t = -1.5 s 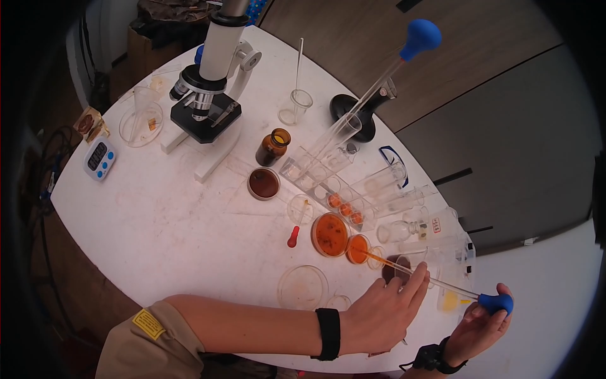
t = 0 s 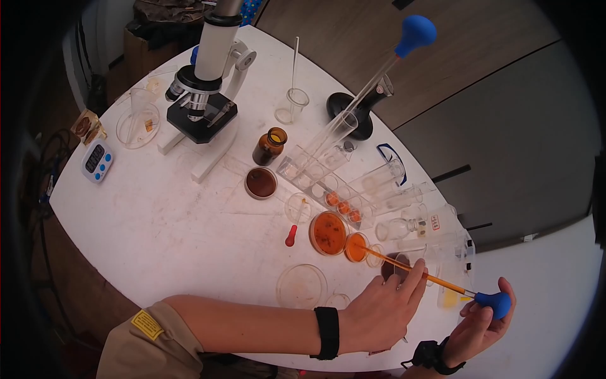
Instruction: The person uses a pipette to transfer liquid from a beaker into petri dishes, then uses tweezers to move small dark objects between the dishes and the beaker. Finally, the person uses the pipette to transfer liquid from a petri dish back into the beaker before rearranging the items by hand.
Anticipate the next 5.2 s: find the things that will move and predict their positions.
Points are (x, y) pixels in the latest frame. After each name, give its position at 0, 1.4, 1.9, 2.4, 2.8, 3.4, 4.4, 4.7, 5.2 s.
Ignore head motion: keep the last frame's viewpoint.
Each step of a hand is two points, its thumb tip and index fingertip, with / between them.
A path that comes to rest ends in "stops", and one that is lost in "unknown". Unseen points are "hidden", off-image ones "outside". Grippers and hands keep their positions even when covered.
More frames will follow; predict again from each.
glass pipette with blue bulb: (437, 280) (444, 322) (458, 358) (452, 357) (474, 338) (490, 334) (486, 317) stops
left hand: (400, 311)/(414, 273) (412, 346)/(434, 305) (426, 371)/(463, 342) (436, 371)/(464, 342) (449, 359)/(476, 327) (452, 346)/(478, 318) (458, 333)/(478, 309) (457, 335)/(478, 309) (467, 342)/(486, 320)
right hand: (490, 304)/(503, 280) (459, 372)/(479, 339) outside outside outside/(482, 373) outside/(513, 364) (515, 359)/(517, 347) (512, 366)/(515, 353) outside/(520, 375)

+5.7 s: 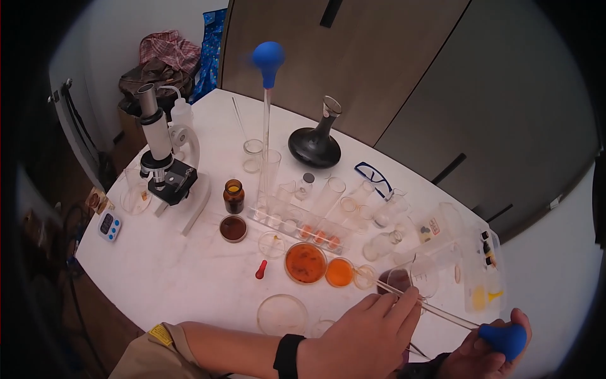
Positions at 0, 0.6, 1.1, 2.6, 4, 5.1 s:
glass pipette with blue bulb: (437, 312) (400, 286) (397, 290) (403, 288) (406, 294) (445, 305)
left hand: (406, 343)/(419, 302) (387, 320)/(381, 298) (388, 322)/(378, 299) (388, 321)/(381, 300) (384, 300)/(386, 289) (394, 292)/(401, 285)
right hand: (500, 360)/(519, 307) (475, 303)/(485, 276) (484, 303)/(491, 279) (487, 305)/(498, 277) (473, 314)/(496, 276) (472, 326)/(496, 284)

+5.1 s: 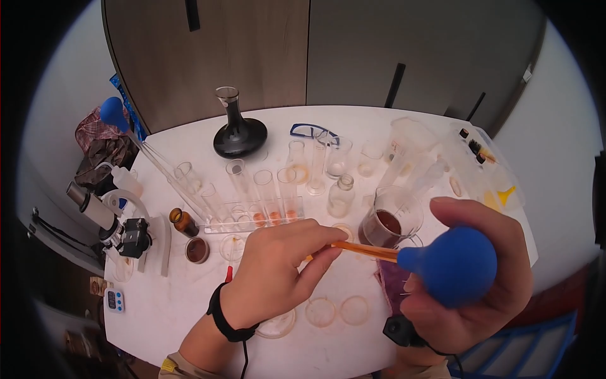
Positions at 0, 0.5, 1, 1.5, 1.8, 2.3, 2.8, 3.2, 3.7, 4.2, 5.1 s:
glass pipette with blue bulb: (390, 255) (470, 321) (474, 289) (468, 282) (464, 288) (460, 287) stops
left hand: (334, 253)/(340, 242) (394, 280)/(409, 256) (441, 321)/(454, 259) (435, 332)/(433, 248) (420, 321)/(440, 255) (422, 325)/(439, 259) (429, 328)/(432, 253) (428, 324)/(439, 255) (422, 322)/(438, 259) (424, 325)/(430, 252) (423, 327)/(439, 253)

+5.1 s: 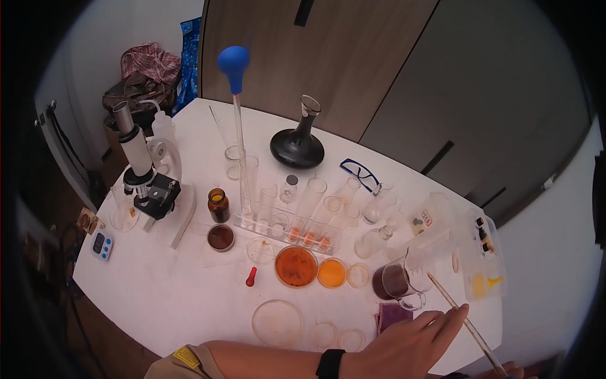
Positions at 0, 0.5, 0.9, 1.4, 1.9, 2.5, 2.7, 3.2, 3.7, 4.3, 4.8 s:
glass pipette with blue bulb: (472, 329) (476, 333) (472, 334) (477, 334) (471, 323) (436, 326) (425, 319) (405, 312) (407, 310) (405, 300) (405, 297)
left hand: (436, 357)/(463, 307) (435, 356)/(467, 309) (436, 355)/(465, 311) (438, 360)/(464, 308) (427, 353)/(471, 304) (363, 352)/(389, 290) (365, 346)/(378, 288) (363, 342)/(376, 286) (362, 340)/(374, 285) (354, 335)/(365, 280) (356, 331)/(363, 278)

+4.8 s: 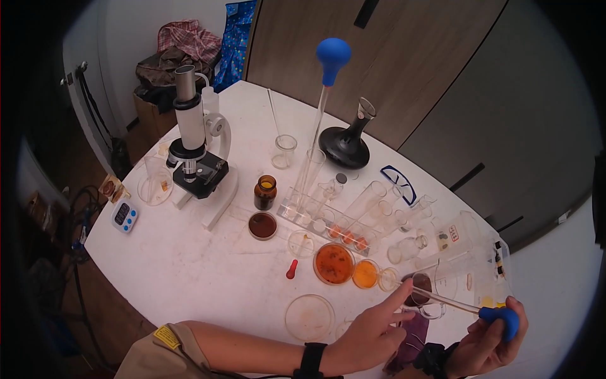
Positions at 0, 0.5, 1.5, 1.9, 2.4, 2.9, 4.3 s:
glass pipette with blue bulb: (447, 301) (444, 297) (436, 291) (441, 293) (444, 299) (443, 295) (444, 293)
left hand: (394, 331)/(406, 282) (396, 327)/(404, 277) (392, 323)/(398, 271) (393, 330)/(403, 278) (397, 338)/(405, 285) (394, 333)/(402, 282) (394, 328)/(406, 277)
right hand: (500, 317)/(509, 299) (495, 313)/(506, 296) (500, 307)/(504, 286) (508, 305)/(512, 282) (513, 309)/(517, 286) (510, 306)/(514, 283) (503, 311)/(512, 282)

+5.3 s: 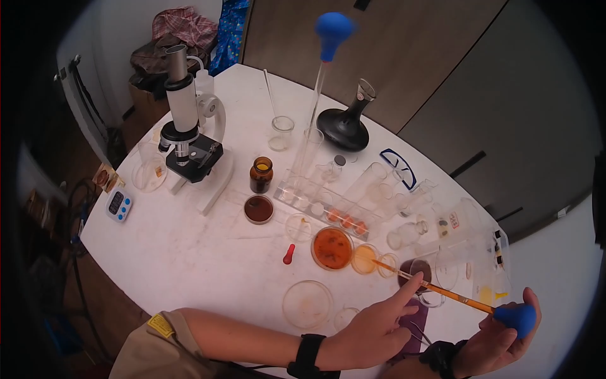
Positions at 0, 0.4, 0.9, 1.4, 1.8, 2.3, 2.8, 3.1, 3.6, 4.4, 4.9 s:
glass pipette with blue bulb: (455, 297) (477, 332) (502, 345) (497, 340) (495, 336) (492, 333) (492, 334) (489, 335) (491, 334) (491, 331) (482, 316)
left hand: (397, 330)/(414, 274) (420, 355)/(449, 291) (453, 363)/(487, 316) (446, 355)/(478, 310) (444, 355)/(476, 310) (444, 354)/(475, 309) (444, 355)/(473, 311) (445, 356)/(474, 310) (445, 356)/(474, 310) (449, 357)/(479, 309) (408, 322)/(452, 274)

